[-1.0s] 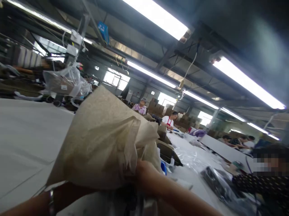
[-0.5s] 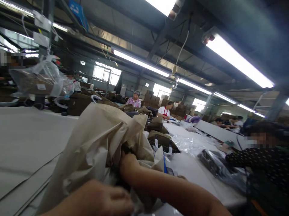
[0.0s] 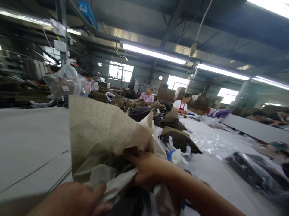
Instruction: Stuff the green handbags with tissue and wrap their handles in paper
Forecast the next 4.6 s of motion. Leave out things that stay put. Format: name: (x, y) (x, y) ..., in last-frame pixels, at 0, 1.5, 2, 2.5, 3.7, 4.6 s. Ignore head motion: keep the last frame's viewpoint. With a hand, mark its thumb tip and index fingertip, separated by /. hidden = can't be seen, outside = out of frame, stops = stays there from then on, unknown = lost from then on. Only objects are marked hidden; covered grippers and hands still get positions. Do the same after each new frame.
beige tissue paper: (113, 147) (109, 174) (107, 172) (110, 169) (115, 172) (109, 171)
coiled black shoulder strap: hidden hidden hidden hidden (145, 192) (130, 172)
left hand: (103, 190)/(101, 190) (111, 136)/(104, 143) (113, 152)/(106, 154) (116, 129)/(117, 125) (135, 159)/(131, 163) (132, 149)/(140, 147)
right hand: (131, 188)/(121, 155) (142, 167)/(134, 154) (133, 178)/(122, 174) (130, 179)/(121, 171) unknown

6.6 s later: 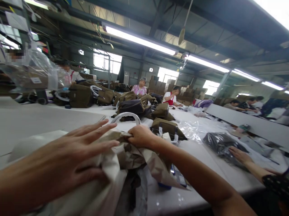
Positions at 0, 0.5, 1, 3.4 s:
beige tissue paper: (111, 165) (109, 150) (102, 139) hidden
green handbag with white-wrapped handles: (131, 189) (118, 183) (112, 172) (103, 153)
right hand: (129, 138)/(130, 138) (105, 171)/(98, 146) (108, 145)/(106, 140) unknown

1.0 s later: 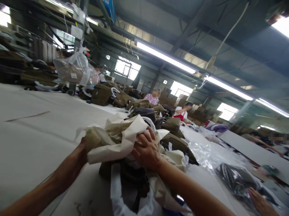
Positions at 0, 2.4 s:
green handbag with white-wrapped handles: (126, 177) (119, 154)
left hand: (86, 136)/(98, 134) (119, 146)/(115, 128)

